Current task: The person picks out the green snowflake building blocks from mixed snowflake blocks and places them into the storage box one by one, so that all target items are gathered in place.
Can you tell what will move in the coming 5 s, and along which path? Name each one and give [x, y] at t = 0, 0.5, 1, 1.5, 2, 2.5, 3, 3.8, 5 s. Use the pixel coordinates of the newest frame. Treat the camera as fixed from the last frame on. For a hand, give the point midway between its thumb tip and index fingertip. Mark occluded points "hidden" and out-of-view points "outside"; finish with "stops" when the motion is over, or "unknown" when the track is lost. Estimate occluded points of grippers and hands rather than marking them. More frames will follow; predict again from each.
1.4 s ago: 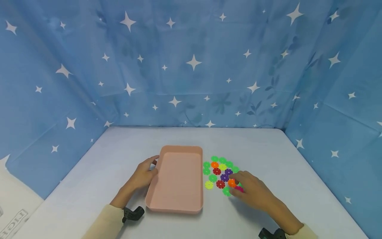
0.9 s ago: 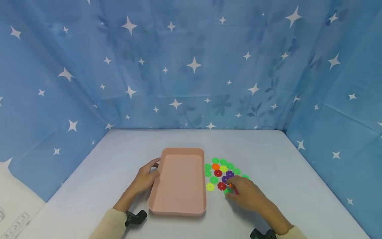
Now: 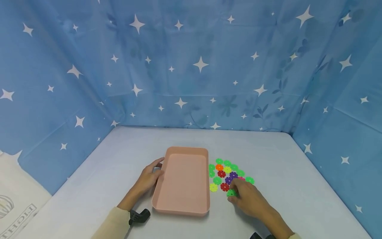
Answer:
green snowflake block: [231, 193] [226, 188] [206, 177] [188, 179] [177, 189] [170, 193] [167, 202] [162, 206] [161, 205]
right hand: [233, 196] [229, 188] [209, 177] [191, 178] [179, 187] [173, 192] [170, 200] [167, 207] [167, 197]

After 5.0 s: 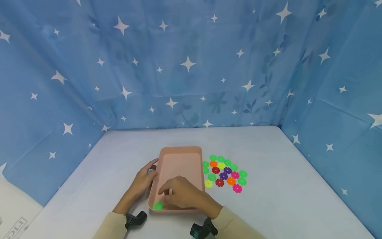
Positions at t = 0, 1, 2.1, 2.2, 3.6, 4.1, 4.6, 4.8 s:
green snowflake block: [212, 177] [212, 177] [210, 176] [210, 176] [198, 177] [186, 190] [181, 199] [180, 202]
right hand: [163, 197] [209, 166] [215, 177] [214, 176] [200, 177] [188, 190] [183, 198] [181, 202]

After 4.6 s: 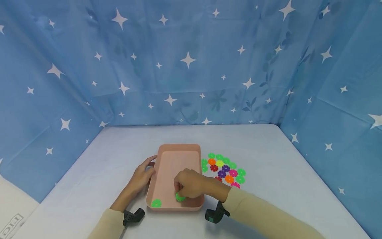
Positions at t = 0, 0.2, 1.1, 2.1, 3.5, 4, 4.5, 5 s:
green snowflake block: [180, 197] [178, 200] [171, 204] [166, 204] stops
right hand: [181, 196] [180, 200] [176, 203] [172, 202] [201, 160] [209, 160] [206, 168] [207, 170]

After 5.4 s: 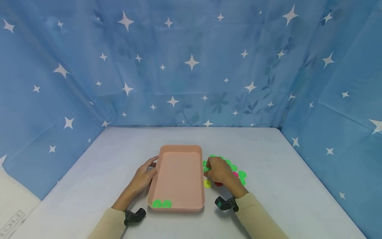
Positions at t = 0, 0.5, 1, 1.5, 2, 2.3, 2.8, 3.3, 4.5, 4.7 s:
green snowflake block: [206, 169] [207, 165] [202, 162] [193, 170] [184, 183] [183, 191] [179, 199] [178, 203] stops
right hand: [209, 172] [211, 162] [205, 160] [195, 168] [186, 183] [184, 189] [182, 198] [181, 200] [189, 180] [195, 170]

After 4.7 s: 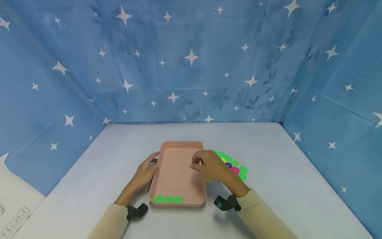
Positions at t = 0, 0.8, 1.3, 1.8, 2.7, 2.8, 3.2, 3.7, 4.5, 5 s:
green snowflake block: [206, 159] [206, 159] [206, 159] [207, 159] [207, 153] [207, 153] [202, 156] [193, 173] [189, 193] [188, 198]
right hand: [195, 167] [208, 157] [209, 160] [210, 161] [211, 152] [210, 151] [205, 154] [197, 171] [190, 192] [190, 197]

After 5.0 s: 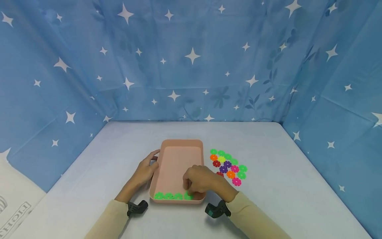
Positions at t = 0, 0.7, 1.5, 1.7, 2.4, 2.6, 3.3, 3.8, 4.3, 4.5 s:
right hand: [190, 194] [191, 185] [204, 150] [208, 149] [215, 149] [217, 151] [217, 153] [215, 155] [212, 156] [210, 157]

